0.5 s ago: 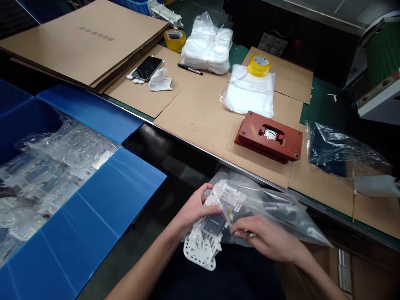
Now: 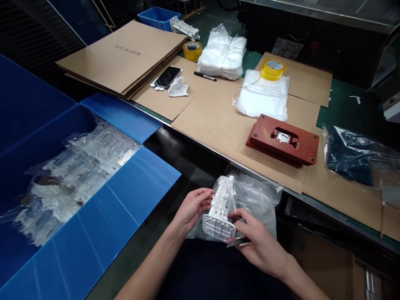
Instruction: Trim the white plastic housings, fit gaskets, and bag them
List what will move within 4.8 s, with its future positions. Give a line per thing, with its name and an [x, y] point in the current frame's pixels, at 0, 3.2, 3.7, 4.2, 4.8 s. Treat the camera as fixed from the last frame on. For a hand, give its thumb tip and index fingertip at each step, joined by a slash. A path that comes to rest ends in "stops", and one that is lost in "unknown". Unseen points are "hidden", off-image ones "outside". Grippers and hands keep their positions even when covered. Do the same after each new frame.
white plastic housing with yellow tape: [221, 208] outside outside outside outside
clear plastic bag: [241, 203] outside outside outside outside
printed cardboard sheet: [122, 54] [122, 54] [122, 54] [122, 54] [113, 55]
cream utility knife: [241, 242] hidden hidden hidden [207, 128]
left hand: [213, 191]/[215, 193] [26, 174]/[17, 160] [15, 189]/[6, 188] [45, 139]/[32, 131] [104, 83]/[104, 79]

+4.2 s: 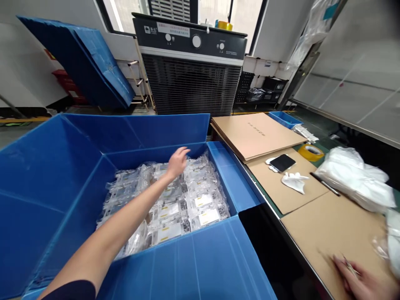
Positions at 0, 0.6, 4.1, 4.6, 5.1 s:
large blue corrugated box: [147, 217] [147, 217] [150, 218] [151, 216] [100, 219]
left hand: [191, 158]/[190, 150] [248, 145]/[248, 142] [77, 249]/[67, 273] [85, 245]/[75, 266] [113, 214]/[114, 189]

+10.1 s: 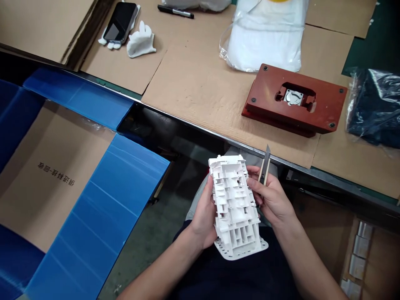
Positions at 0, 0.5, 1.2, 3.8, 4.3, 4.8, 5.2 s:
white plastic housing: [234, 206] [235, 206] [225, 190] hidden hidden hidden [197, 181]
cream utility knife: [264, 169] [266, 169] [268, 174] [247, 201] [248, 198] [257, 184] [264, 178]
left hand: [214, 174]/[246, 181] [216, 176]/[257, 195] [222, 197]/[225, 175] unknown
right hand: [245, 180]/[244, 170] [246, 179]/[247, 171] [249, 181]/[241, 168] [258, 211]/[259, 207] [270, 209]/[258, 202] [272, 198]/[264, 187] [272, 183]/[264, 181]

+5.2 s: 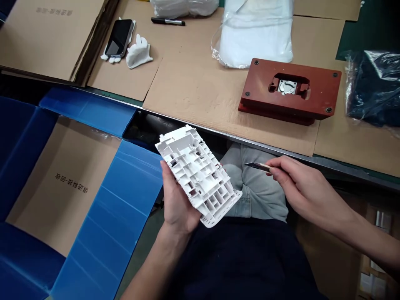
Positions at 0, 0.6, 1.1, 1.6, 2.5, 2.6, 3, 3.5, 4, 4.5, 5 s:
white plastic housing: [199, 175] [226, 184] [230, 188] [230, 188] [184, 162] [182, 164] [167, 156] [162, 159] [158, 160] stops
cream utility knife: [264, 167] [254, 171] [247, 176] [248, 176] [257, 151] [254, 154] [243, 167] [239, 168] [238, 170] [234, 169] [233, 178]
left hand: [164, 159]/[198, 147] [208, 157]/[240, 159] [212, 161]/[244, 164] [212, 160]/[245, 165] [188, 156]/[186, 146] [188, 155]/[179, 143] [194, 160]/[164, 137] [192, 164]/[161, 138] [190, 165]/[157, 140] [189, 162]/[158, 139] [191, 164]/[161, 139]
right hand: [271, 171]/[264, 171] [252, 197]/[224, 201] [249, 255]/[220, 227] [247, 251]/[226, 225] [252, 157]/[250, 145] [250, 160]/[247, 146] [231, 177]/[233, 154] [226, 179]/[231, 157] [224, 179]/[229, 159] [217, 195]/[228, 159] [220, 190]/[225, 167]

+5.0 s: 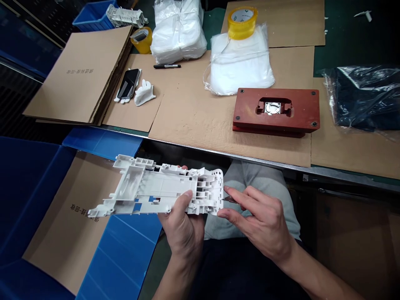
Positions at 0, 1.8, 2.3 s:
cream utility knife: [233, 200] [283, 167] [286, 167]
right hand: [221, 213]/[225, 189] [255, 204]/[241, 181] [254, 207]/[246, 184]

